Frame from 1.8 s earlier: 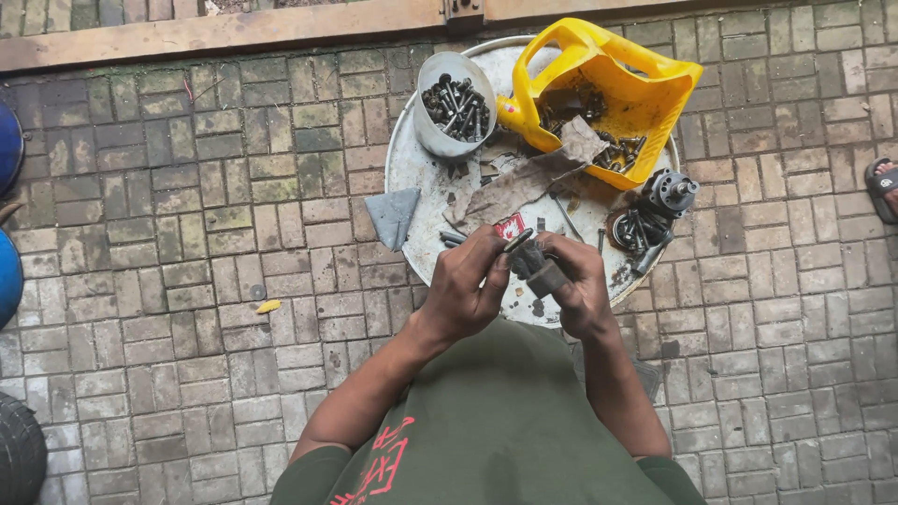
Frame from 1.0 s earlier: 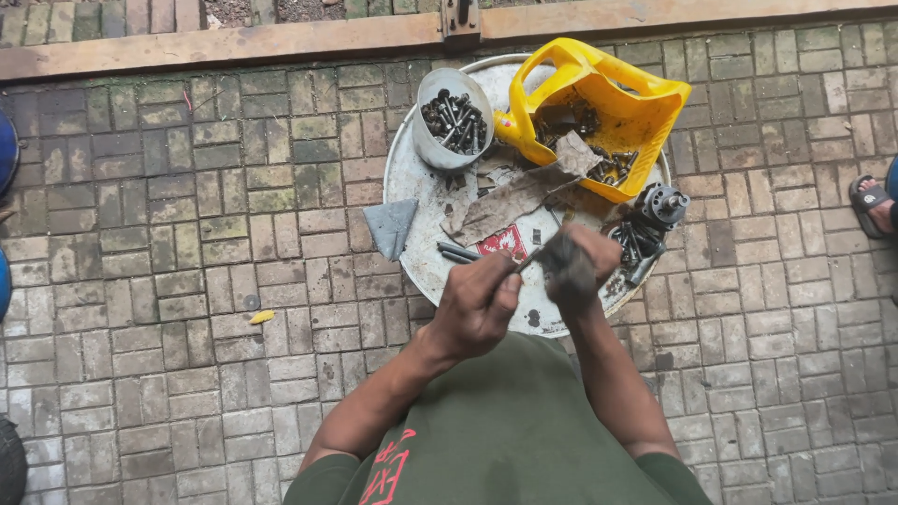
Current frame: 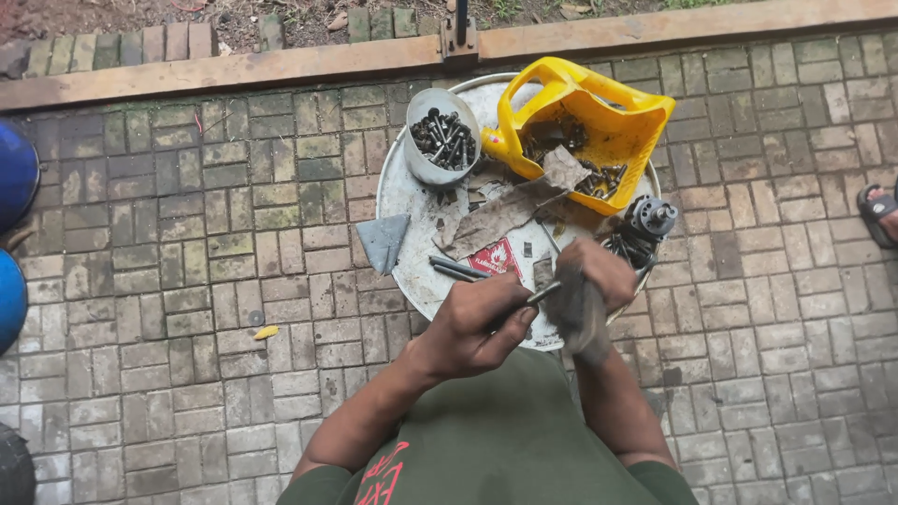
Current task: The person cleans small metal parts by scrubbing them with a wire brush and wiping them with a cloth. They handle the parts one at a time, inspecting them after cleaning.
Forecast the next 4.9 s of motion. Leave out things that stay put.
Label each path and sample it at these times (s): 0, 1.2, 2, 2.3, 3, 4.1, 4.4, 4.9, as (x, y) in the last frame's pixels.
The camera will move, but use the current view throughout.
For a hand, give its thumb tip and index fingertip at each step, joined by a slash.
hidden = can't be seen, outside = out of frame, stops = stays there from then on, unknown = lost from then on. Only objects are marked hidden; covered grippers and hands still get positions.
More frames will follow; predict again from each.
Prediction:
wire brush: (581, 309) (580, 313) (547, 262) (542, 273) (559, 334) (553, 275) (550, 280) (548, 270)
slim metal bolt-like part: (542, 293) (535, 275) (499, 269) (503, 264) (509, 299) (493, 275) stops
left hand: (530, 309)/(532, 314) (524, 288)/(525, 292) (483, 281)/(483, 308) (485, 276)/(486, 311) (485, 296)/(478, 341) (469, 283)/(466, 315) (464, 281)/(462, 313) (478, 288)/(479, 315)
right hand: (568, 294)/(573, 293) (580, 283)/(568, 267) (542, 264)/(553, 262) (575, 295)/(546, 254) (579, 363)/(554, 305) (566, 320)/(535, 266) (590, 293)/(551, 268) (554, 285)/(539, 258)

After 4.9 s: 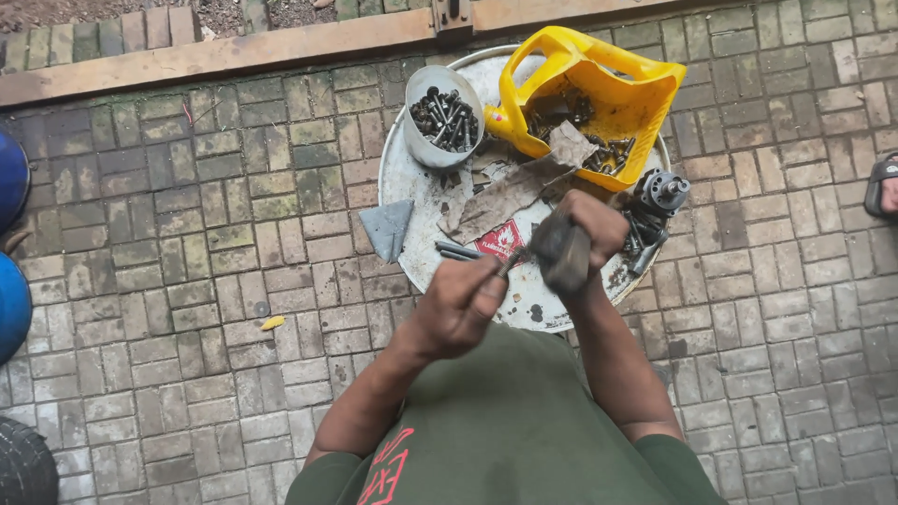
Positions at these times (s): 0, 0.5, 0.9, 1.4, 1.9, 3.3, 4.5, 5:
wire brush: (561, 252) (604, 236) (644, 227) (553, 275) (573, 253) (520, 231) (542, 258) (542, 258)
dirty beige cloth: (516, 187) (516, 187) (516, 187) (516, 187) (516, 187) (516, 187) (521, 265) (496, 273)
slim metal bolt-like part: (508, 262) (511, 248) (516, 250) (517, 248) (504, 259) (450, 250) (496, 281) hidden
left hand: (493, 278)/(493, 304) (494, 261)/(497, 278) (508, 266)/(515, 281) (509, 257)/(509, 293) (488, 274)/(490, 299) (438, 267)/(440, 295) (489, 287)/(468, 297) (502, 300)/(462, 325)
right hand: (569, 268)/(550, 240) (649, 269)/(554, 250) (511, 254)/(548, 262) (536, 268)/(551, 280) (566, 251)/(571, 251) (513, 225)/(532, 245) (509, 281)/(522, 277) (510, 311)/(514, 298)

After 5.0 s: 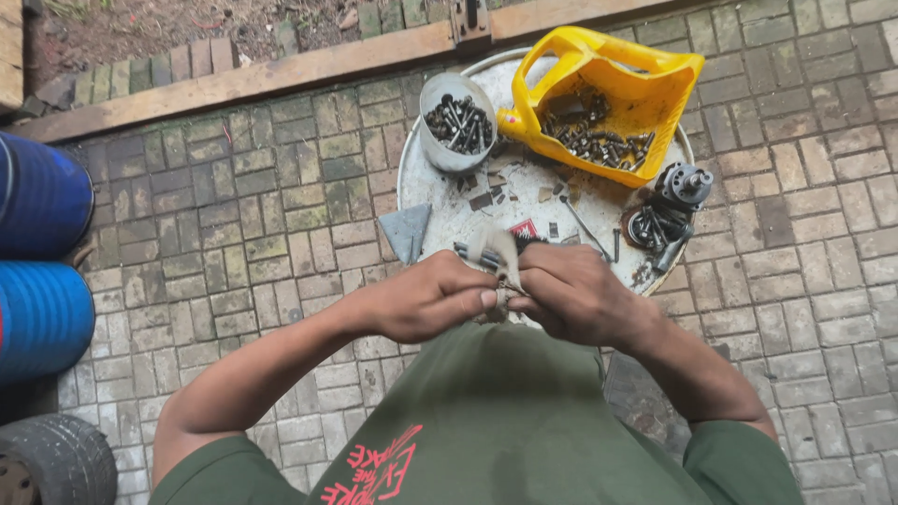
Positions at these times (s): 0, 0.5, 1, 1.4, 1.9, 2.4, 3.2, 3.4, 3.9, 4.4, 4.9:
dirty beige cloth: (501, 267) (520, 308) (522, 323) (514, 278) (508, 291) (514, 285) (529, 255) (527, 257) (535, 263) (565, 263) (539, 265)
left hand: (505, 292)/(469, 318) (505, 286)/(473, 282) (517, 310)/(484, 307) (527, 330)/(486, 350) (513, 291)/(488, 306) (509, 254)/(482, 260) (525, 286)/(491, 313) (530, 290)/(503, 289) (532, 316)/(508, 327) (514, 278)/(500, 280) (523, 298)/(508, 292)
right hand: (514, 303)/(521, 292) (511, 256)/(528, 300) (510, 272)/(539, 322) (524, 339)/(542, 331) (524, 245)/(531, 291) (511, 214)/(510, 266) (546, 270)/(547, 282) (544, 247)/(543, 281) (550, 297)/(549, 303) (622, 246)/(589, 268) (539, 290)/(544, 285)

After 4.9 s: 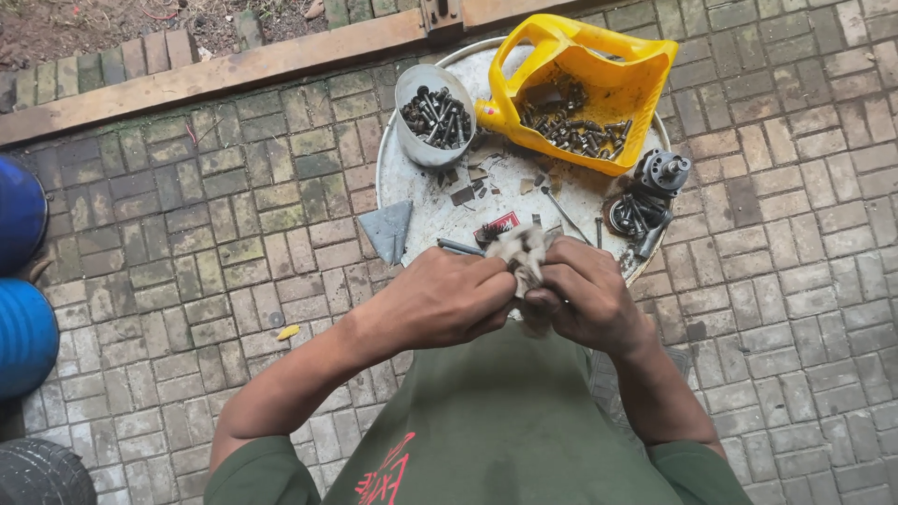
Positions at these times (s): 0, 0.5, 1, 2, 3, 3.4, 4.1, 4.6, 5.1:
dirty beige cloth: (525, 264) (525, 269) (526, 269) (542, 250) (562, 246) (540, 229) (536, 230) (545, 217) (530, 256)
slim metal bolt-like part: (506, 265) (498, 269) hidden hidden hidden hidden hidden (544, 236) (542, 234)
left hand: (511, 300)/(496, 294) (501, 281)/(500, 275) (506, 296)/(496, 292) (512, 273)/(522, 259) (521, 257)/(525, 259) (509, 230)/(522, 221) (515, 250)/(523, 243) (500, 232)/(511, 231) (517, 239)/(522, 242)
right hand: (528, 291)/(532, 284) (541, 278)/(547, 291) (505, 301)/(528, 289) (523, 286)/(532, 279) (563, 279)/(582, 229) (563, 226)/(563, 222) (550, 222)/(559, 217) (576, 251)/(576, 245) (554, 241)/(552, 235)

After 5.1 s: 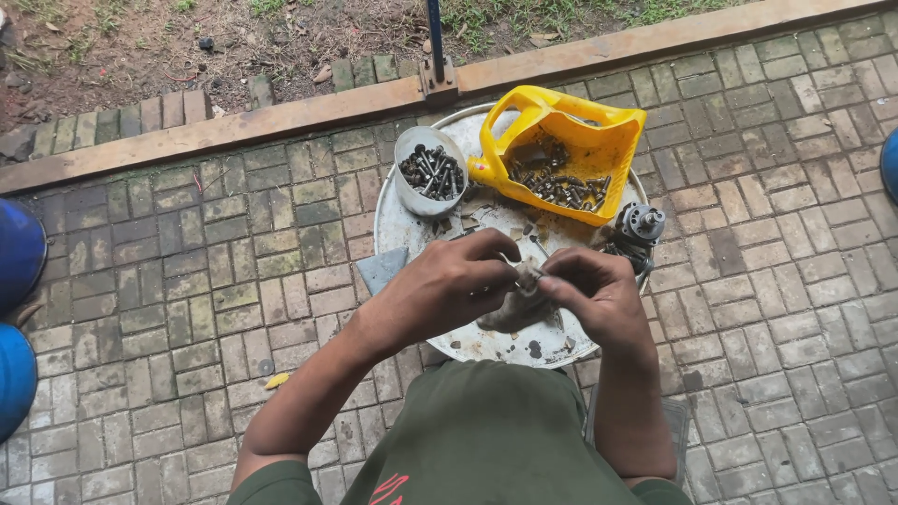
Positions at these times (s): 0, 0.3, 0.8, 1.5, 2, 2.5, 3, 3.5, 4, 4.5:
dirty beige cloth: (519, 297) (533, 294) (525, 316) (529, 321) (526, 334) (498, 344) (536, 234) (530, 241) stops
slim metal bolt-like part: (529, 276) (529, 282) (529, 291) hidden hidden hidden (462, 262) (464, 286) (482, 295) (503, 302)
left hand: (506, 280)/(510, 283) (512, 286)/(516, 296) (519, 301)/(513, 293) (518, 296)/(513, 309) (521, 323)/(519, 319) (503, 302)/(506, 297) (446, 270)/(447, 255) (462, 300)/(463, 295) (478, 315)/(474, 303) (506, 321)/(498, 301)
right hand: (540, 283)/(538, 278) (546, 277)/(537, 279) (542, 292)/(539, 289) (530, 299)/(532, 284) (511, 325)/(525, 323) (518, 301)/(515, 307) (552, 248)/(560, 232) (515, 339)/(516, 333) (518, 352)/(515, 338) (513, 351)/(515, 344)

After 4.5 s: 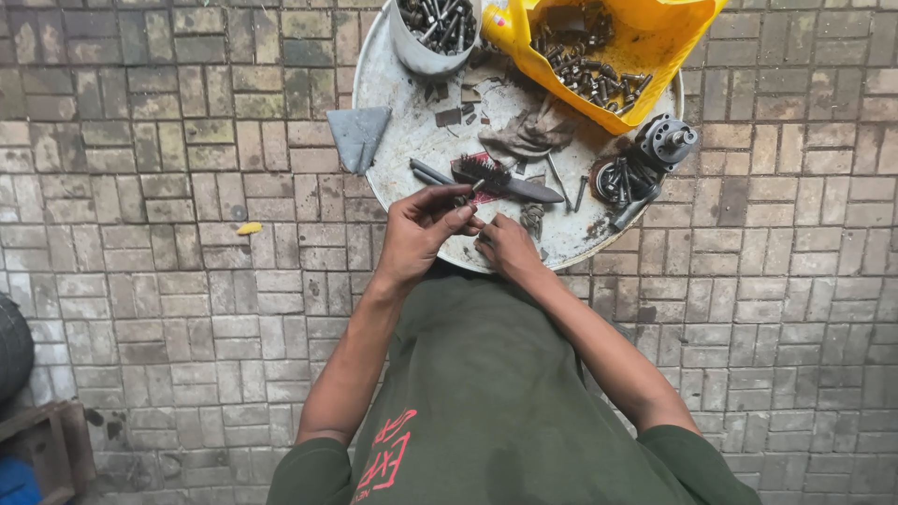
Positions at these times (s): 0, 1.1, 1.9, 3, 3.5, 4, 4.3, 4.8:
slim metal bolt-like part: (473, 189) (573, 257) hidden hidden hidden hidden hidden hidden
left hand: (471, 211)/(468, 187) (554, 274)/(573, 258) (620, 318)/(643, 313) (611, 295)/(620, 290) (605, 280)/(618, 273) (598, 283)/(622, 279) (605, 285)/(623, 282) (613, 288)/(634, 284)
right hand: (479, 247)/(483, 241) (578, 282)/(587, 269) (620, 305)/(623, 298) (577, 283)/(594, 272) (600, 259)/(601, 247) (589, 271)/(592, 259) (580, 272)/(588, 264) (581, 279)/(594, 267)

